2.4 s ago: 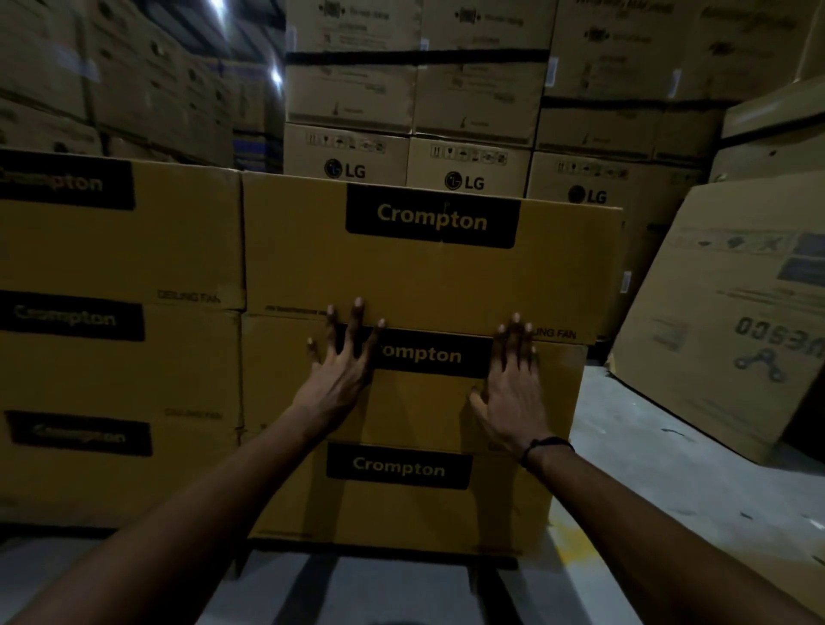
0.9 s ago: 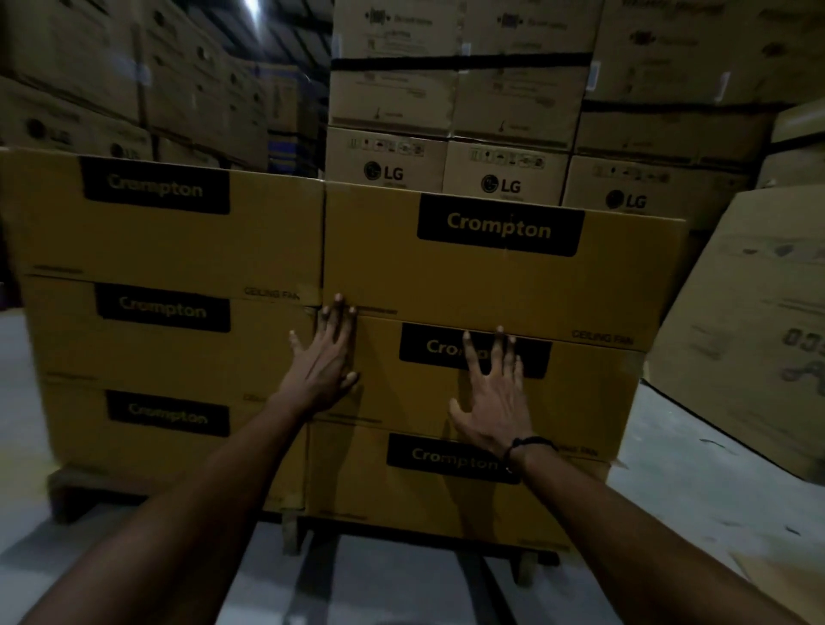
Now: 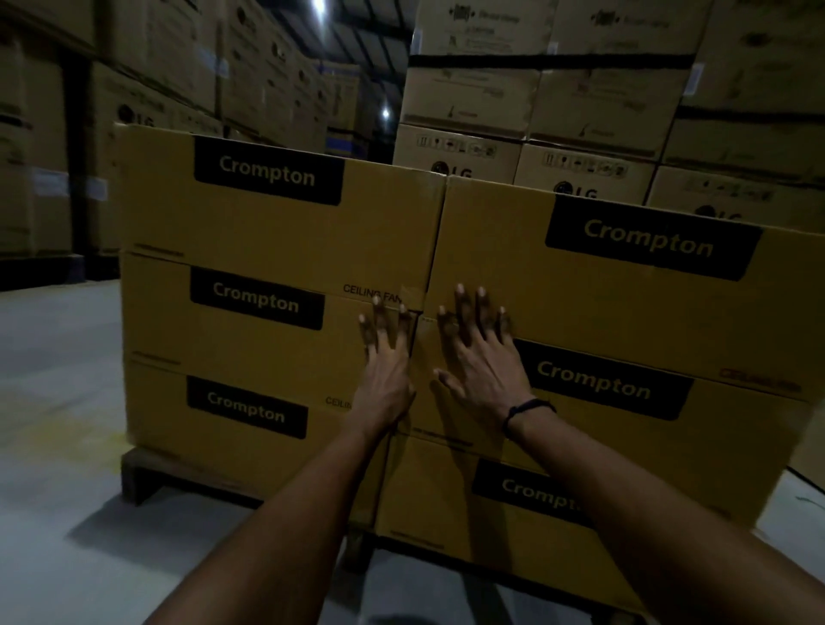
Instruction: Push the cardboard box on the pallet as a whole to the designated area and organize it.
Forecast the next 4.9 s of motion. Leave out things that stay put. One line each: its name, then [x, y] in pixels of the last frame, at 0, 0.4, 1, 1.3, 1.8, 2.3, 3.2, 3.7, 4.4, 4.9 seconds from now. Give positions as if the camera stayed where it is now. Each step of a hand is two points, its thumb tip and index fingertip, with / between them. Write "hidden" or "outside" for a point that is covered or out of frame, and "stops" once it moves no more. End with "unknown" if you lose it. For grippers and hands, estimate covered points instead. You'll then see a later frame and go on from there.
left hand: [399, 372]/[396, 302] [403, 372]/[401, 305] [387, 422]/[389, 347] [398, 431]/[388, 349] [404, 435]/[388, 353] [392, 375]/[393, 310] [394, 373]/[395, 310] [393, 371]/[400, 310] [395, 372]/[402, 311] [385, 430]/[391, 342]
right hand: [436, 369]/[450, 305] [435, 376]/[448, 310] [425, 436]/[431, 365] [411, 439]/[429, 366] [412, 439]/[428, 366] [428, 391]/[466, 326] [414, 385]/[449, 316] [408, 387]/[439, 317] [406, 389]/[436, 316] [413, 436]/[429, 358]

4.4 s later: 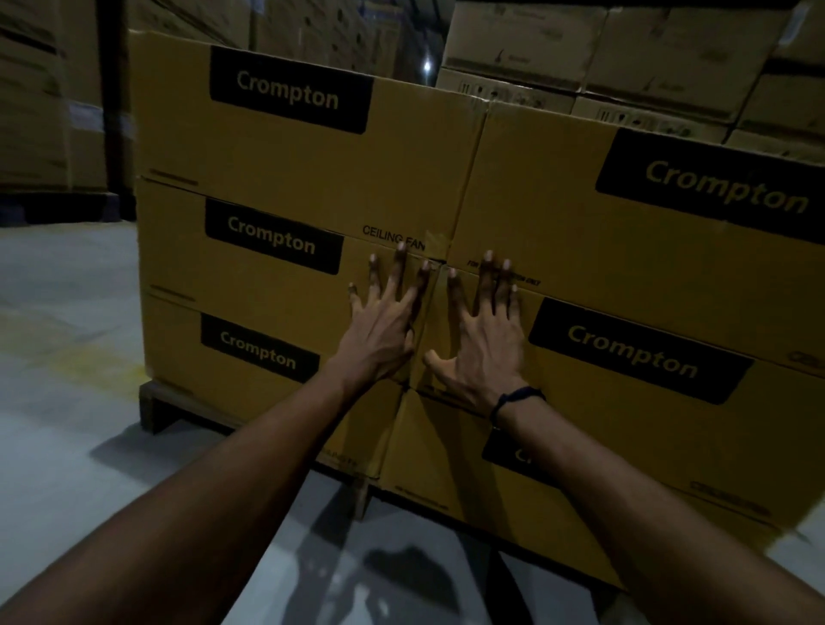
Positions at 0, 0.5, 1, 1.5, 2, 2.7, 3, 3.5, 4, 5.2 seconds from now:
stack of yellow Crompton cardboard boxes: [424, 327] [421, 321] [422, 317] [418, 322] [419, 326] [413, 324] [414, 325] [411, 321] [409, 319] [439, 335]
left hand: [411, 326]/[423, 260] [395, 386]/[409, 294] [403, 396]/[407, 294] [405, 372]/[412, 290] [417, 333]/[421, 255] [408, 325]/[420, 254] [412, 329]/[422, 254] [425, 349]/[421, 271] [405, 350]/[416, 279] [295, 341]/[228, 302]
right hand: [421, 345]/[460, 267] [425, 395]/[449, 315] [426, 395]/[448, 314] [428, 384]/[457, 305] [432, 343]/[492, 266] [429, 342]/[487, 264] [429, 341]/[486, 264] [453, 353]/[456, 285] [451, 369]/[455, 294] [377, 365]/[383, 295]

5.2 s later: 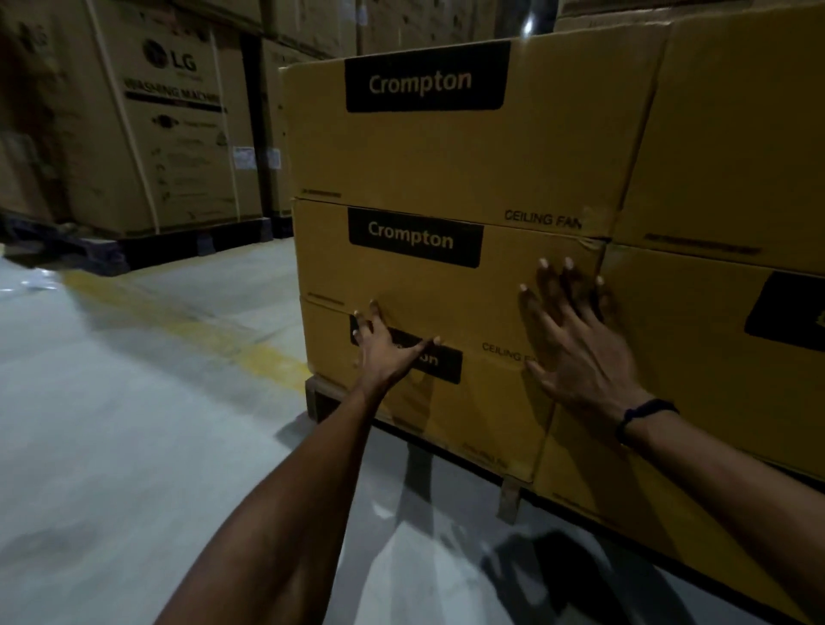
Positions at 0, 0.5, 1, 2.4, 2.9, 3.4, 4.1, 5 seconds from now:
stack of yellow Crompton cardboard boxes: [577, 322] [587, 320] [598, 317] [603, 278] stops

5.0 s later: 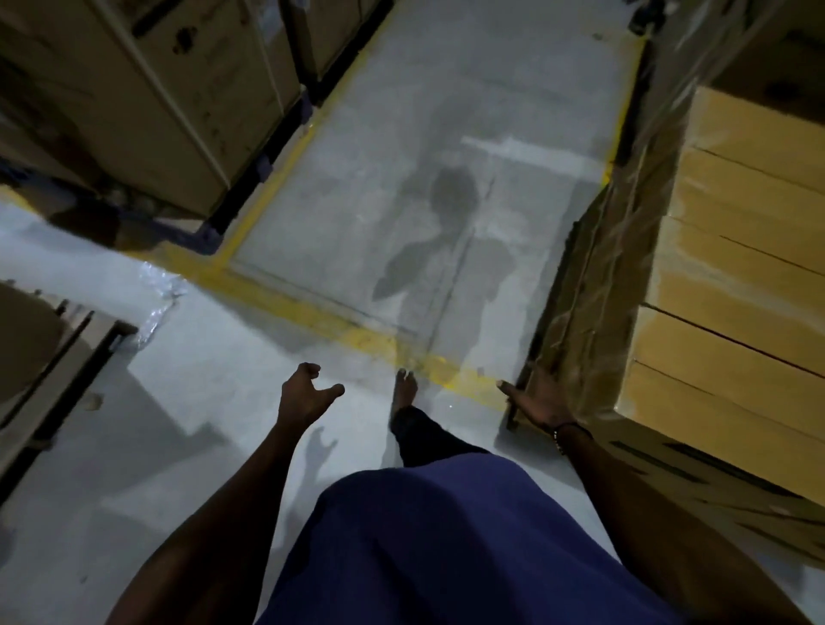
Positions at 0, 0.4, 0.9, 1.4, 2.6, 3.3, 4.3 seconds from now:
stack of yellow Crompton cardboard boxes: [709, 322] [709, 322] [709, 322] [709, 322] [709, 322] [709, 322] [684, 346]
left hand: [342, 390]/[317, 375] [361, 239]/[344, 226] [411, 125]/[408, 116] [457, 61]/[463, 56] [621, 173]/[641, 171] [621, 198]/[640, 182] [619, 202]/[638, 185]
right hand: [495, 380]/[527, 367] [496, 270]/[528, 272] [502, 203]/[536, 215] [493, 142]/[524, 166] [611, 184]/[636, 184] [614, 204]/[638, 198] [608, 206]/[633, 197]

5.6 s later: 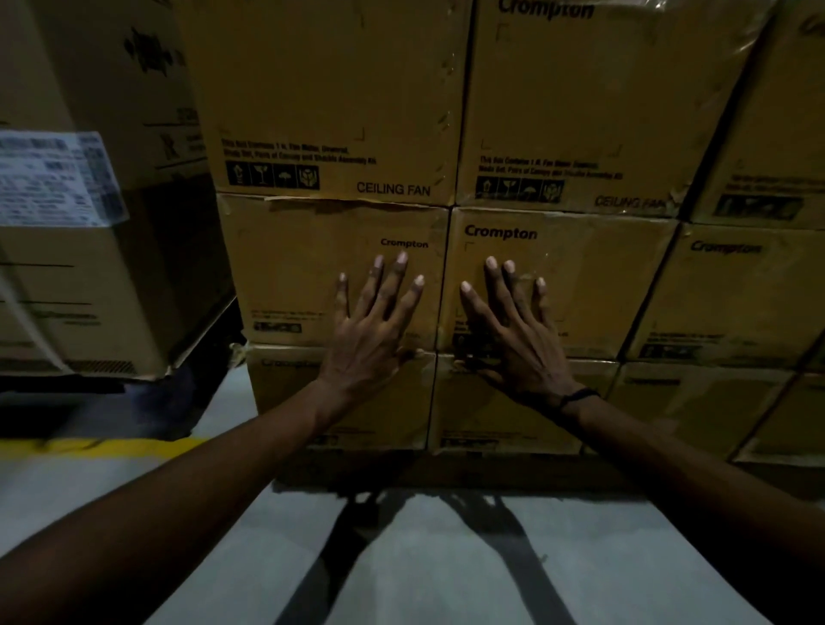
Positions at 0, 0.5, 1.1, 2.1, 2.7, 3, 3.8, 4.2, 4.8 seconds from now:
stack of yellow Crompton cardboard boxes: [541, 258] [537, 256] [538, 262] [589, 265] [589, 264] [584, 260] [592, 266] stops
left hand: [421, 351]/[412, 274] [427, 343]/[411, 271] [425, 345]/[410, 269] [434, 285]/[416, 195] [430, 300]/[421, 206] [421, 345]/[418, 242] [511, 305]/[501, 198] [637, 243]/[651, 113] [609, 262]/[631, 162]
right hand: [462, 355]/[475, 282] [460, 343]/[474, 277] [467, 345]/[473, 271] [470, 275]/[497, 199] [446, 302]/[473, 222] [462, 338]/[472, 259] [613, 314]/[638, 203] [704, 267]/[768, 160] [679, 263]/[740, 171]

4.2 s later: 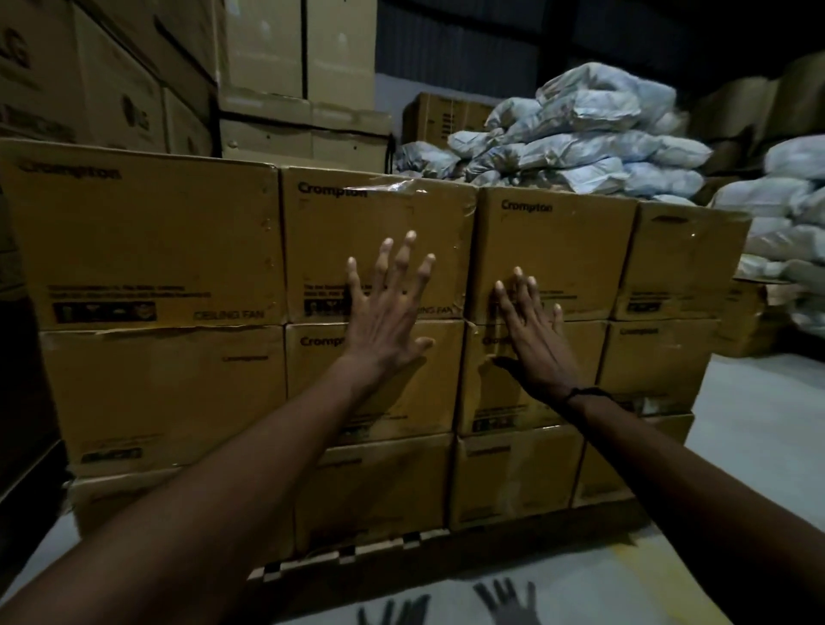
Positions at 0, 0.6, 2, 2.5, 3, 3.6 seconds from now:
stack of yellow Crompton cardboard boxes: [419, 361] [419, 361] [424, 350] [423, 352] [424, 345] [424, 342]
left hand: [437, 344]/[424, 255] [427, 358]/[424, 285] [426, 359]/[425, 301] [437, 409]/[442, 340] [437, 437]/[442, 358] [437, 437]/[442, 358]
right hand: [491, 356]/[505, 282] [476, 353]/[495, 288] [496, 326]/[483, 287] [492, 391]/[492, 338] [483, 434]/[495, 373] [487, 427]/[496, 371]

